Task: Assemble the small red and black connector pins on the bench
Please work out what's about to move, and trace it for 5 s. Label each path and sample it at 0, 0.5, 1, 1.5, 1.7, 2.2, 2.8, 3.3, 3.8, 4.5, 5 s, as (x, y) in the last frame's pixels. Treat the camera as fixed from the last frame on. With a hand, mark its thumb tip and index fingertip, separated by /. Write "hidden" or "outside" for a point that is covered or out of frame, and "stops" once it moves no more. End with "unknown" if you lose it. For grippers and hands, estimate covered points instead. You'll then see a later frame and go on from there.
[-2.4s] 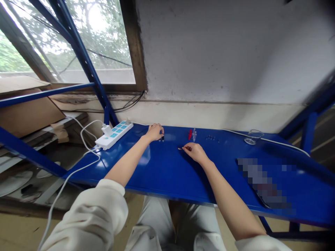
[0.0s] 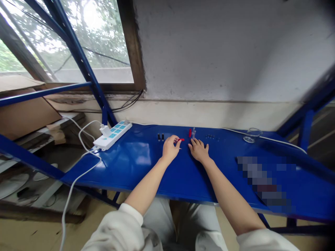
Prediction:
red connector sleeve: (181, 140) (180, 138) (180, 138) (186, 139) (186, 139) (182, 128) (167, 137) stops
clear connector pin insert: hidden (189, 135) (187, 138) (190, 138) (190, 139) (185, 129) (167, 140) stops
left hand: (180, 141)/(180, 140) (178, 138)/(176, 138) (177, 138)/(176, 138) (182, 140)/(182, 137) (183, 141)/(183, 139) (179, 129)/(180, 129) (166, 133)/(167, 135) (165, 133)/(166, 134) (183, 134)/(187, 129) (188, 135)/(189, 136) (179, 139)/(179, 139)
right hand: (190, 144)/(191, 139) (194, 137)/(193, 136) (194, 137)/(193, 138) (192, 137)/(191, 136) (192, 138)/(189, 135) (192, 138)/(190, 133) (188, 140)/(187, 137) (189, 140)/(187, 137) (195, 144)/(194, 139) (191, 143)/(192, 138) (189, 141)/(191, 137)

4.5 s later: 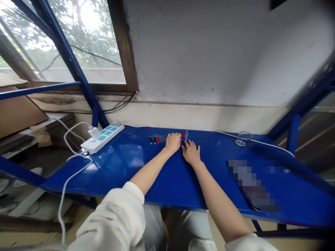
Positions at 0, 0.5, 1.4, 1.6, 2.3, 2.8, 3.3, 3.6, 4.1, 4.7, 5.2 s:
red connector sleeve: hidden (174, 142) (172, 141) (172, 140) (173, 138) (177, 142) (177, 143) (169, 134) (163, 140) stops
clear connector pin insert: hidden hidden (183, 139) (180, 140) (181, 140) (182, 142) (174, 139) (170, 138) (163, 143) (162, 143) hidden
left hand: (180, 139)/(182, 139) (171, 142)/(171, 142) (169, 141)/(168, 141) (168, 141)/(167, 141) (172, 143)/(170, 135) (173, 143)/(173, 141) (174, 143)/(176, 141) (167, 132)/(169, 132) (161, 136)/(163, 138) (161, 136)/(163, 136) (165, 132)/(166, 131)
right hand: (183, 146)/(185, 141) (181, 145)/(184, 140) (184, 143)/(182, 142) (186, 141)/(185, 141) (188, 139)/(187, 140) (184, 140)/(183, 140) (181, 148)/(179, 137) (180, 148)/(178, 138) (180, 149)/(177, 139) (180, 149)/(178, 139) (184, 147)/(181, 143)

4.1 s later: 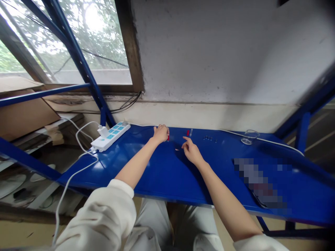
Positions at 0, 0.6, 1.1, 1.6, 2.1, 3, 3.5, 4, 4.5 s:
red connector sleeve: (188, 132) (188, 132) (188, 132) (188, 134) (181, 136) (183, 133) (178, 142) (177, 139) (180, 144)
clear connector pin insert: (191, 132) (191, 132) (191, 132) (191, 132) (185, 132) (185, 130) (179, 140) hidden hidden
left hand: (167, 135)/(169, 136) (167, 134)/(168, 135) (171, 130)/(172, 129) (178, 145)/(180, 146) (178, 145)/(180, 146) (177, 144)/(178, 138) (176, 143)/(177, 140) (174, 141)/(175, 138) (179, 146)/(180, 143)
right hand: (186, 147)/(183, 137) (186, 147)/(183, 138) (189, 145)/(186, 141) (188, 137)/(194, 135) (185, 136)/(186, 137) (184, 134)/(184, 133) (181, 143)/(179, 141) (183, 144)/(181, 141) (185, 144)/(180, 140)

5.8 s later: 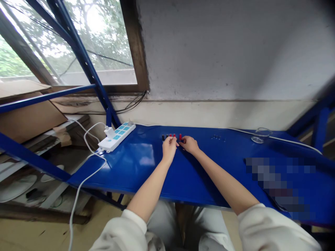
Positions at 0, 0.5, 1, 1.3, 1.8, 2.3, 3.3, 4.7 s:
red connector sleeve: (181, 137) (181, 137) (181, 137) (181, 137) (181, 137) (183, 138) (188, 140) (186, 144)
clear connector pin insert: hidden (181, 141) (181, 141) (181, 141) (181, 141) hidden hidden (187, 139)
left hand: (175, 138)/(177, 141) (187, 148)/(187, 152) (187, 148)/(187, 152) (187, 148)/(187, 152) (184, 147)/(184, 149) (184, 140)/(180, 130) (184, 138)/(185, 141) (184, 138)/(185, 143)
right hand: (181, 143)/(181, 141) (193, 143)/(190, 142) (192, 143)/(189, 143) (192, 144)/(189, 145) (192, 144)/(188, 145) (192, 144)/(189, 145) (193, 138)/(192, 144) (185, 145)/(186, 146)

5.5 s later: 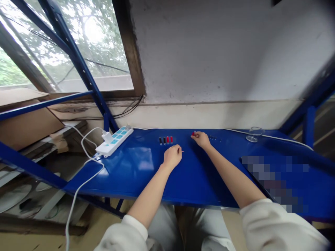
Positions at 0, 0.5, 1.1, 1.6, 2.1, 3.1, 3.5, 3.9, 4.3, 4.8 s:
red connector sleeve: (172, 139) (172, 139) (172, 139) (178, 141) (184, 143) (176, 141) (181, 146) (182, 149) (188, 147) (192, 138)
clear connector pin insert: (172, 143) (172, 143) hidden hidden hidden (182, 141) (179, 140) hidden hidden hidden
left hand: (180, 149)/(182, 151) (181, 150)/(184, 151) (177, 147)/(174, 136) (172, 142)/(173, 137) (181, 143)/(182, 141) (172, 138)/(173, 143) (180, 141)/(180, 144) (181, 143)/(181, 148) (182, 147)/(184, 148) (183, 150)/(185, 152)
right hand: (192, 136)/(195, 139) (190, 136)/(192, 138) (192, 139)/(193, 137) (187, 145)/(186, 144) (189, 139)/(189, 149) (187, 142)/(187, 144) (183, 146)/(182, 145) (180, 153)/(184, 154) (187, 149)/(189, 151) (191, 140)/(193, 142)

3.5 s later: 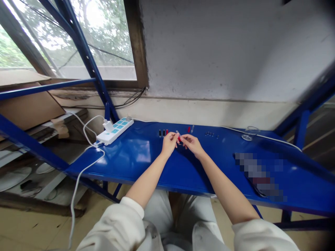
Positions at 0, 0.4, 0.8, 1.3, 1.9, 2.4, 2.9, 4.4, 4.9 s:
red connector sleeve: (167, 132) (167, 132) (167, 132) (167, 132) (167, 132) (167, 132) (167, 132) (184, 136) (185, 137)
red connector sleeve: (179, 139) (180, 141) (186, 140) (190, 132) (189, 131) hidden hidden hidden hidden
clear connector pin insert: (167, 136) (167, 136) (167, 136) (167, 136) (167, 136) (167, 136) (167, 136) (180, 136) (181, 137)
left hand: (178, 134)/(178, 137) (179, 136)/(179, 141) (180, 140)/(182, 141) (181, 142)/(182, 145) (183, 142)/(184, 145) (183, 143)/(184, 145) (175, 139)/(174, 133) (182, 136)/(181, 135) (183, 138)/(182, 137)
right hand: (182, 138)/(181, 138) (178, 145)/(181, 146) (184, 143)/(187, 144) (189, 135)/(191, 137) (188, 134)/(190, 136) (190, 133)/(192, 137) (189, 134)/(192, 136) (189, 131)/(185, 141) (190, 132)/(187, 140)

